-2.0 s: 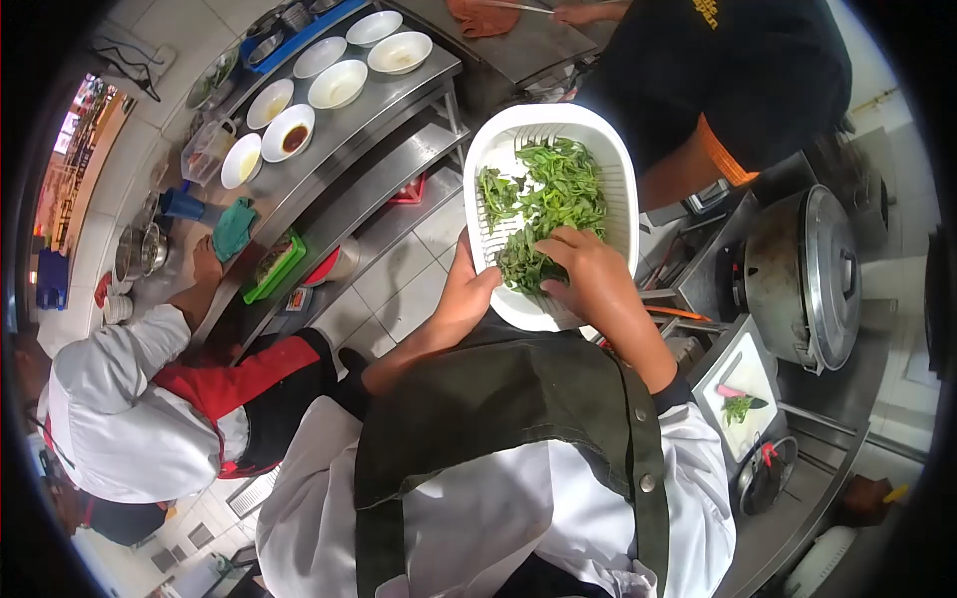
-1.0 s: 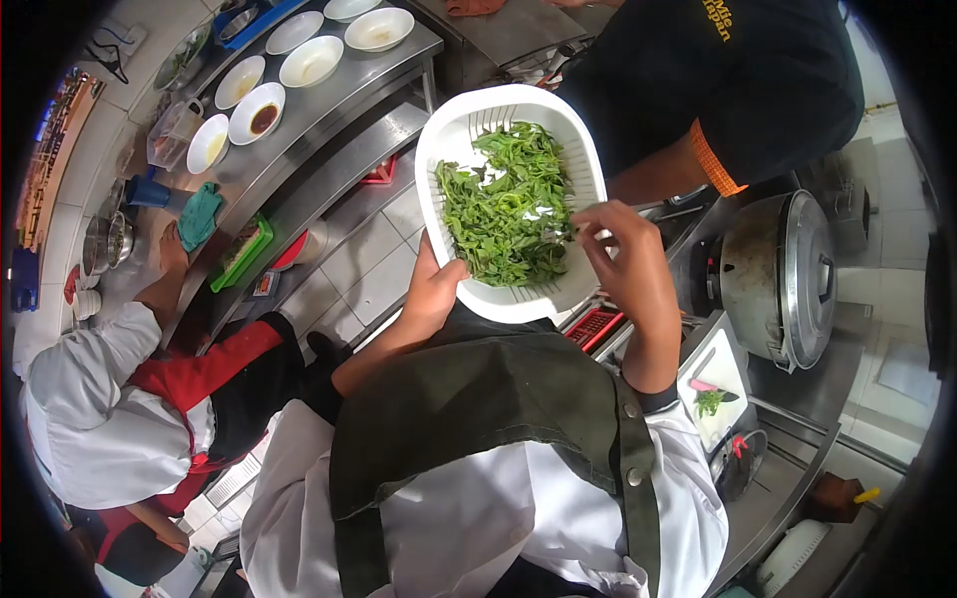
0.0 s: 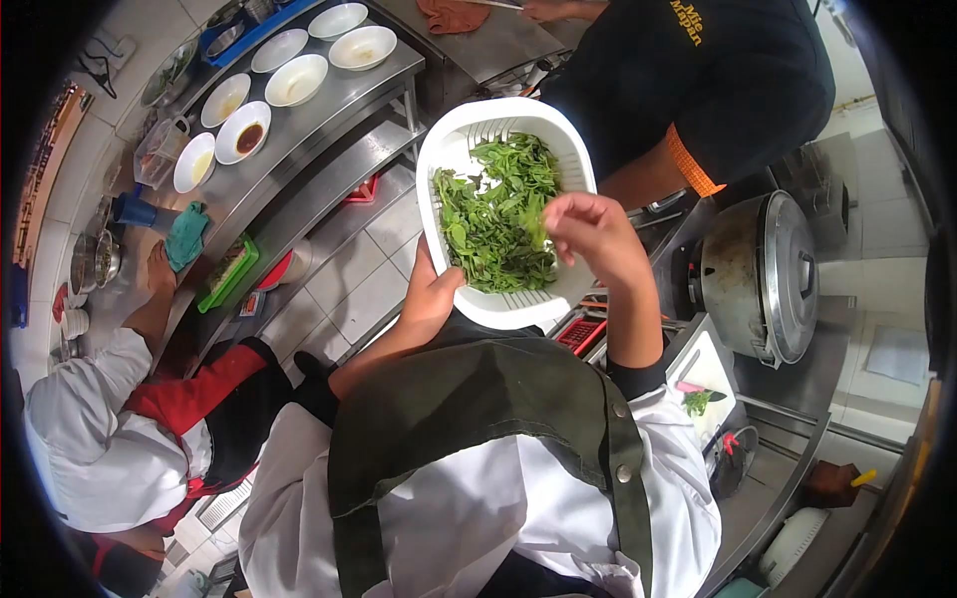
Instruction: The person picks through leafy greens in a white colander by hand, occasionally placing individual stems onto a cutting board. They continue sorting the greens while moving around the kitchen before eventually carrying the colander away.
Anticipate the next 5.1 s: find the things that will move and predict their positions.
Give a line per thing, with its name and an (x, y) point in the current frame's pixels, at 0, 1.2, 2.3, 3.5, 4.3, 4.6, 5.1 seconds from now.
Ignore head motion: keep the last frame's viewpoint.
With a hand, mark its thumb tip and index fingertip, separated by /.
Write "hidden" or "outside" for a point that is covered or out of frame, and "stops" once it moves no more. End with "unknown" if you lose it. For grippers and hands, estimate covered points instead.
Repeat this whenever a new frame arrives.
white plastic colander: (507, 211) (517, 212) (516, 222) (512, 230) (512, 227) (513, 225) (516, 220)
left hand: (457, 273)/(446, 226) (459, 275)/(444, 218) (458, 284)/(443, 228) (453, 295)/(438, 237) (454, 288)/(444, 232) (456, 287)/(446, 230) (459, 278)/(448, 225)
right hand: (550, 230)/(544, 231) (468, 233)/(468, 213) (566, 255)/(555, 236) (583, 258)/(581, 250) (558, 268)/(559, 258) (562, 268)/(561, 258) (566, 256)/(564, 251)

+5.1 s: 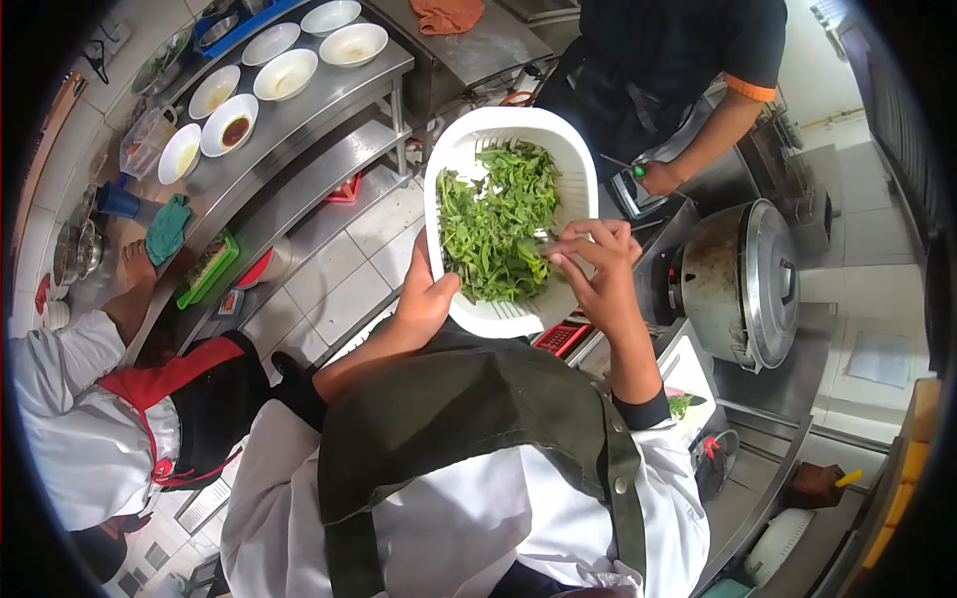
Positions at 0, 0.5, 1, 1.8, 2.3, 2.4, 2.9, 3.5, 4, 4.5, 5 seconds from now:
white plastic colander: (511, 221) (514, 215) (502, 218) (506, 211) (469, 206) (431, 217) (491, 198) (538, 196) (534, 203) (536, 195) (556, 194)
pile of leafy greens: (498, 224) (509, 219) (505, 223) (505, 216) (471, 211) (435, 222) (489, 205) (529, 198) (523, 208) (528, 201) (552, 200)
leafy green stem: (535, 260) (690, 250) (683, 410) hidden hidden hidden hidden hidden hidden hidden hidden
leafy green stem: hidden hidden hidden hidden hidden hidden hidden hidden (550, 166) (598, 159) (611, 197)
left hand: (453, 278)/(442, 224) (462, 275)/(458, 227) (444, 272)/(445, 228) (462, 279)/(452, 235) (486, 279)/(451, 260) (453, 291)/(418, 275) (493, 274)/(453, 248) (528, 267)/(498, 234) (519, 271)/(483, 233) (518, 263)/(482, 223) (529, 247)/(512, 209)
right hand: (564, 258)/(561, 252) (688, 262)/(680, 255) (689, 418)/(686, 418) (771, 331)/(784, 305) (568, 263)/(561, 252) (578, 261)/(569, 246) (614, 246)/(608, 232) (590, 250)/(576, 237) (563, 154)/(562, 152) (613, 171)/(604, 173) (629, 199)/(624, 198)

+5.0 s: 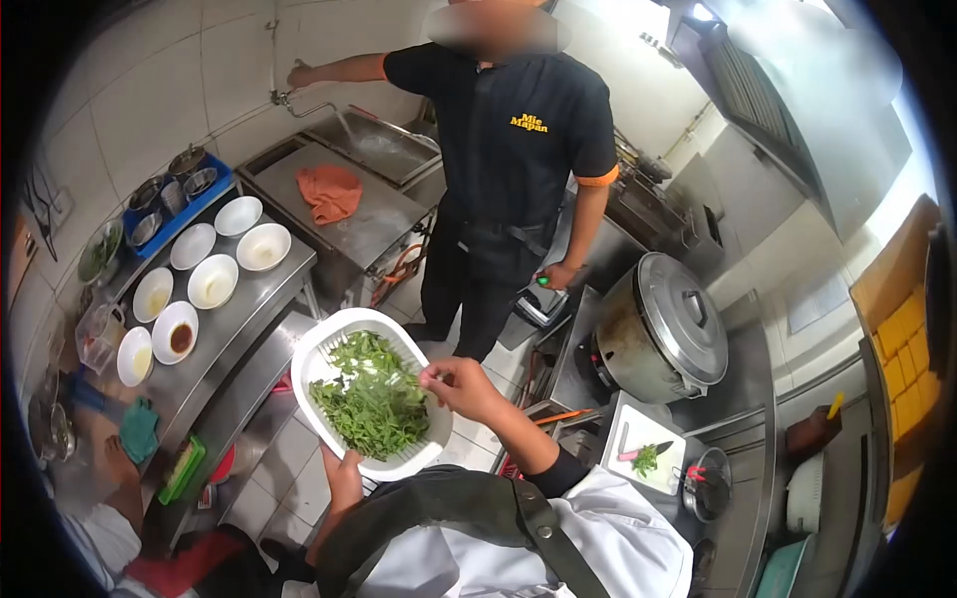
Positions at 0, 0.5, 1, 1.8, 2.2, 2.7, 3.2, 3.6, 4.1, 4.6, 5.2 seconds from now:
white plastic colander: (371, 393) (404, 387) (400, 392) (407, 395) (395, 399) (360, 407) (372, 411) (375, 408) (377, 408) (380, 411) (368, 418)
pile of leafy greens: (369, 401) (401, 391) (403, 397) (404, 400) (389, 404) (355, 416) (367, 419) (380, 413) (383, 416) (378, 418) (362, 428)
leafy green stem: (407, 386) (461, 397) (612, 467) hidden hidden hidden hidden hidden hidden hidden hidden
leafy green stem: hidden hidden hidden hidden hidden (391, 402) (410, 417) (522, 393) (646, 471) hidden hidden
left hand: (357, 454)/(336, 421) (378, 442)/(362, 411) (376, 446)/(363, 414) (384, 454)/(369, 419) (384, 461)/(358, 426) (353, 468)/(324, 436) (360, 469)/(334, 435) (359, 471)/(345, 445) (354, 468)/(339, 437) (365, 474)/(350, 449) (362, 486)/(330, 453)
right hand: (425, 380)/(424, 379) (479, 396)/(474, 397) (615, 470)/(613, 472) (499, 418)/(499, 406) (435, 380)/(433, 367) (398, 396)/(398, 390) (406, 407)/(399, 412) (533, 393)/(525, 391) (629, 478)/(651, 474) (621, 417)/(636, 412) (393, 416)/(396, 410)

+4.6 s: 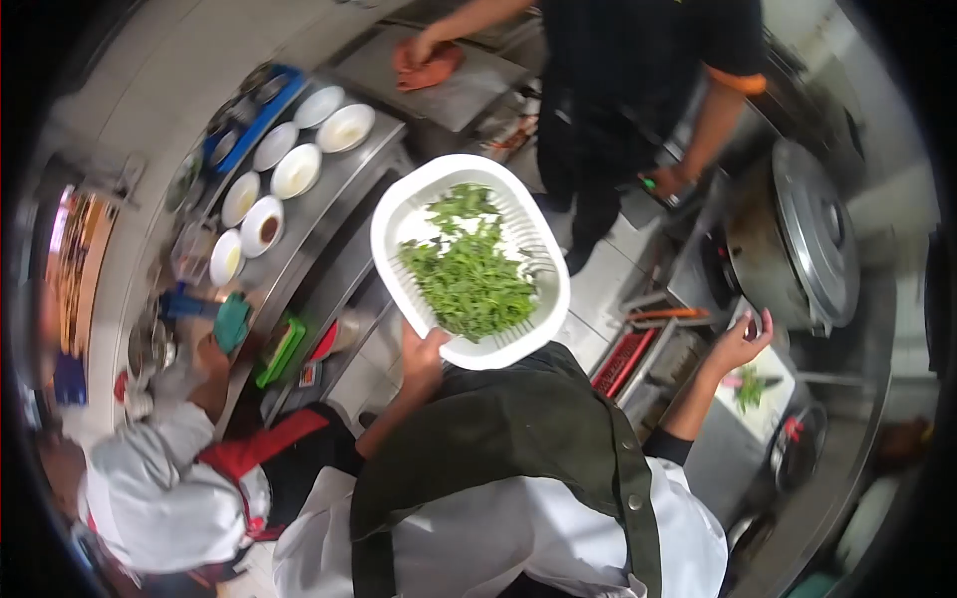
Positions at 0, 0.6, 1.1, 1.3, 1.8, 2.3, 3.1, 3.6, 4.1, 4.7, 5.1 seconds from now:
white plastic colander: (470, 262) (452, 268) (450, 270) (453, 268) (460, 266) (466, 270) (466, 263) stops
pile of leafy greens: (467, 271) (444, 279) (443, 281) (447, 280) (462, 272) (469, 278) (453, 275) (456, 273) (456, 275) (458, 276) (462, 270)
leafy green stem: hidden hidden (485, 249) (490, 259) (590, 256) (745, 397) hidden hidden hidden hidden hidden
leafy green stem: hidden hidden hidden hidden hidden hidden hidden hidden (477, 258) (502, 256) (514, 251)
left hand: (442, 337)/(429, 308) (435, 352)/(403, 310) (434, 350)/(402, 310) (435, 349)/(403, 309) (432, 344)/(420, 324) (425, 341)/(414, 300) (452, 349)/(414, 306) (461, 348)/(417, 311) (451, 348)/(413, 305) (447, 347)/(411, 304) (447, 343)/(419, 301)
right hand: (748, 313)/(764, 311) (481, 261)/(486, 255) (490, 241)/(489, 252) (500, 240)/(492, 251) (619, 242)/(604, 238) (749, 406)/(757, 400) (482, 262)/(472, 248) (485, 253)/(475, 243) (488, 249)/(481, 242) (510, 240)/(504, 233) (524, 247)/(519, 240)

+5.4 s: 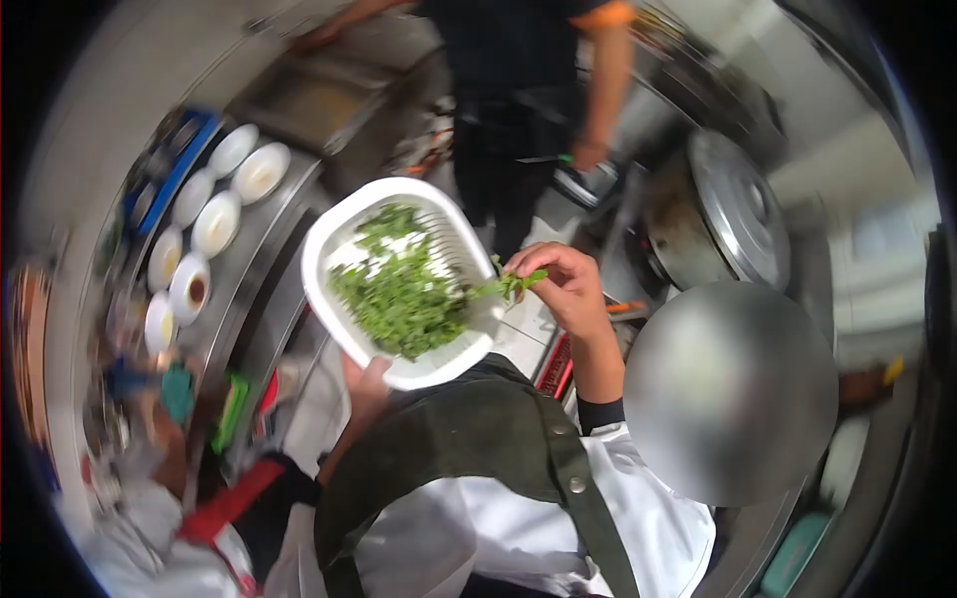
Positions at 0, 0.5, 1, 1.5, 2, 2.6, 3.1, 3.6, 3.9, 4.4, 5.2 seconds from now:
white plastic colander: (402, 283) (397, 293) (396, 293) (403, 299) (391, 320) (372, 318) (370, 316) (327, 293) (312, 293) (311, 308) (317, 314)
pile of leafy greens: (399, 289) (402, 300) (397, 300) (397, 309) (370, 344) (376, 329) (375, 326) (330, 301) (293, 314) (294, 329) (301, 324)
leafy green stem: (508, 283) (692, 369) hidden hidden hidden hidden hidden hidden hidden hidden hidden
left hand: (383, 364)/(363, 326) (367, 366)/(348, 326) (372, 374)/(351, 345) (393, 385)/(356, 341) (390, 406)/(343, 365) (385, 386)/(354, 366) (393, 380)/(365, 366) (361, 365)/(317, 362) (343, 373)/(306, 358) (330, 389)/(289, 364) (330, 391)/(293, 366)
right hand: (527, 279)/(520, 273) (707, 375)/(709, 371) (713, 362)/(717, 347) (447, 289)/(430, 270) (395, 315)/(373, 314) (432, 281)/(419, 255) (415, 274)/(407, 250) (402, 224)/(385, 187) (374, 329)/(329, 305) (325, 319)/(288, 298) (358, 361)/(334, 341)

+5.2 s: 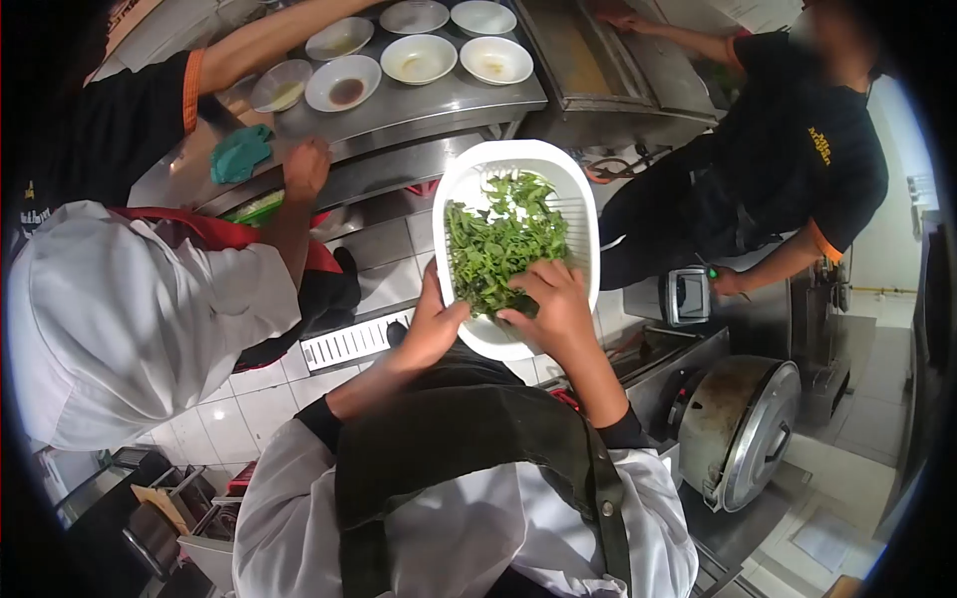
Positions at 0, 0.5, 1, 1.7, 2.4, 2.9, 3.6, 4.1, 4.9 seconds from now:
white plastic colander: (516, 248) (515, 253) (516, 257) (517, 265) (520, 273) stops
pile of leafy greens: (504, 245) (505, 258) (501, 262) (503, 267) (508, 276) stops
left hand: (463, 306)/(450, 254) (463, 310)/(450, 257) (463, 311)/(448, 257) (463, 319)/(445, 263) (462, 323)/(444, 265) (463, 328)/(449, 272) (462, 329)/(446, 271) (464, 331)/(446, 275) (466, 330)/(455, 278)
right hand: (514, 316)/(518, 287) (546, 278)/(548, 265) (527, 272)/(531, 258) (532, 270)/(530, 266) (563, 281)/(564, 270) (590, 303)/(594, 291) (522, 318)/(527, 314) (551, 323)/(558, 309) (583, 273)/(586, 256)

